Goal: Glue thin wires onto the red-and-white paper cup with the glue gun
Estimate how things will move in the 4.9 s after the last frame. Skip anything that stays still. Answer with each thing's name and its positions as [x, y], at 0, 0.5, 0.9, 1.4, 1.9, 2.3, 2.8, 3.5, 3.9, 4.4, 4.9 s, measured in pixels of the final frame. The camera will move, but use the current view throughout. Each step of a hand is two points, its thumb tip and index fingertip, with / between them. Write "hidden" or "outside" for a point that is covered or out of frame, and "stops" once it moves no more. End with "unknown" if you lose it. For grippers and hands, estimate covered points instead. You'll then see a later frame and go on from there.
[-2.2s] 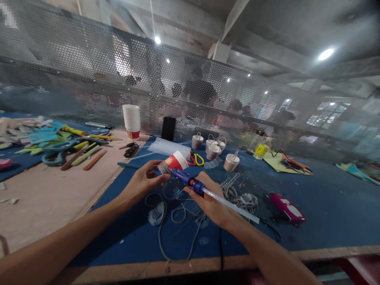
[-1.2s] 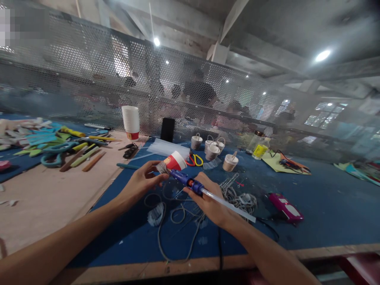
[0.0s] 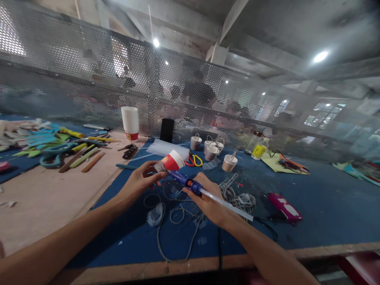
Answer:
blue glue gun: [186, 181] [187, 182] [186, 182] [187, 182] [187, 182] [187, 182] [187, 181] [206, 167] [207, 171] [207, 171] [199, 172]
left hand: [167, 172]/[164, 166] [167, 171]/[164, 166] [166, 171]/[164, 166] [164, 170]/[163, 166] [164, 169]/[163, 167] [164, 168]/[162, 167] [162, 168]/[162, 169] [161, 167]/[160, 168] [161, 168]/[160, 168] [163, 168]/[161, 169] [166, 171]/[163, 167]
right hand: [185, 189]/[191, 191] [185, 189]/[191, 190] [185, 189]/[192, 191] [186, 189]/[192, 191] [186, 189]/[192, 190] [186, 189]/[192, 191] [185, 189]/[191, 190] [198, 174]/[200, 175] [199, 176]/[202, 176] [201, 174]/[204, 177] [196, 172]/[198, 172]

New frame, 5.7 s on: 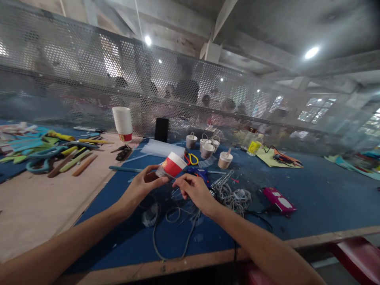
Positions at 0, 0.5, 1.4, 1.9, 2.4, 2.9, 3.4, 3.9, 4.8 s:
left hand: [169, 177]/[164, 169] [169, 177]/[164, 170] [167, 177]/[164, 170] [168, 176]/[164, 169] [168, 177]/[163, 169] [167, 177]/[165, 170] [168, 179]/[168, 172] [168, 179]/[170, 174] [163, 174]/[171, 174]
right hand: [176, 180]/[174, 186] [180, 178]/[177, 184] [176, 182]/[175, 190] [175, 185]/[175, 193] [175, 187]/[175, 195] [176, 183]/[177, 192] [176, 183]/[177, 191] [176, 183]/[177, 190] [177, 179]/[179, 181]

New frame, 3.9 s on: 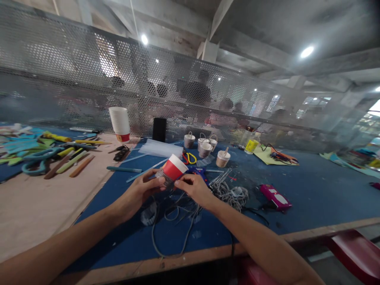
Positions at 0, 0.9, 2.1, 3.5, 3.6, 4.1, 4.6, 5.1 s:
red-and-white paper cup: [173, 169] [171, 167] [168, 165] [163, 163] [162, 162] stops
blue glue gun: [198, 172] [198, 172] [198, 172] [199, 170] [200, 165] [200, 148] [186, 172] [180, 181]
left hand: [166, 178]/[168, 173] [161, 173]/[169, 174] [164, 176]/[164, 171] [160, 175]/[157, 167] [160, 175]/[156, 166] [156, 171]/[153, 168] [157, 173]/[154, 168] [159, 174]/[153, 170]
right hand: [174, 182]/[175, 189] [174, 178]/[176, 180] [176, 179]/[175, 186] [199, 172]/[206, 178] [201, 168]/[207, 171] [201, 157]/[200, 163] [183, 184]/[186, 177] [180, 192]/[182, 184]

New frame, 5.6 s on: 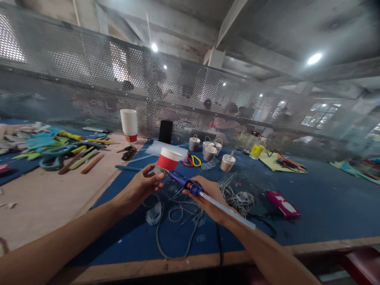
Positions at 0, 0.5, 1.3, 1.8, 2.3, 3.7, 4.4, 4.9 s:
left hand: [167, 175]/[161, 168] [167, 176]/[162, 168] [166, 175]/[162, 169] [166, 176]/[161, 169] [166, 174]/[162, 170] [163, 171]/[165, 169] stops

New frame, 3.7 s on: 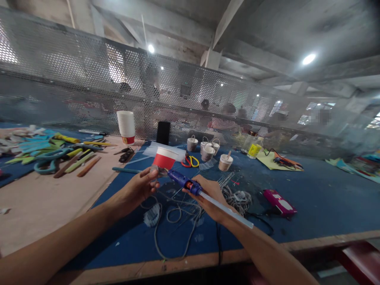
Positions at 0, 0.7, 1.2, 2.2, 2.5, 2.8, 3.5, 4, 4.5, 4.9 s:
red-and-white paper cup: [164, 161] [163, 160] [163, 160] [163, 160] [165, 162] [168, 164] [168, 165] [168, 164] [169, 166] [170, 167]
blue glue gun: [185, 181] [185, 181] [185, 181] [201, 168] [200, 172] [203, 175] stops
right hand: [186, 190]/[191, 188] [188, 191]/[191, 187] [187, 192]/[191, 187] [199, 171]/[205, 179] [200, 174]/[208, 175] [171, 187]/[175, 179] [176, 179]/[176, 184] [177, 178]/[178, 182] stops

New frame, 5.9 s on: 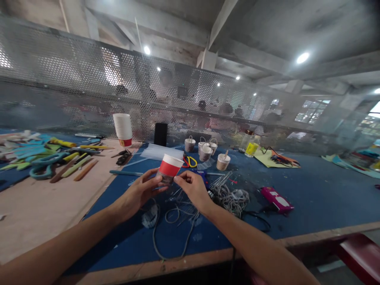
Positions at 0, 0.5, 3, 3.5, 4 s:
red-and-white paper cup: [169, 169] [169, 170] [158, 163] stops
blue glue gun: [202, 176] [202, 176] [198, 155] [187, 173] hidden
left hand: [163, 176]/[168, 173] [167, 181]/[168, 176] [157, 175]/[156, 171] stops
right hand: [174, 178]/[177, 182] [172, 180]/[174, 184] [196, 165]/[196, 166] [181, 184]/[183, 183] unknown

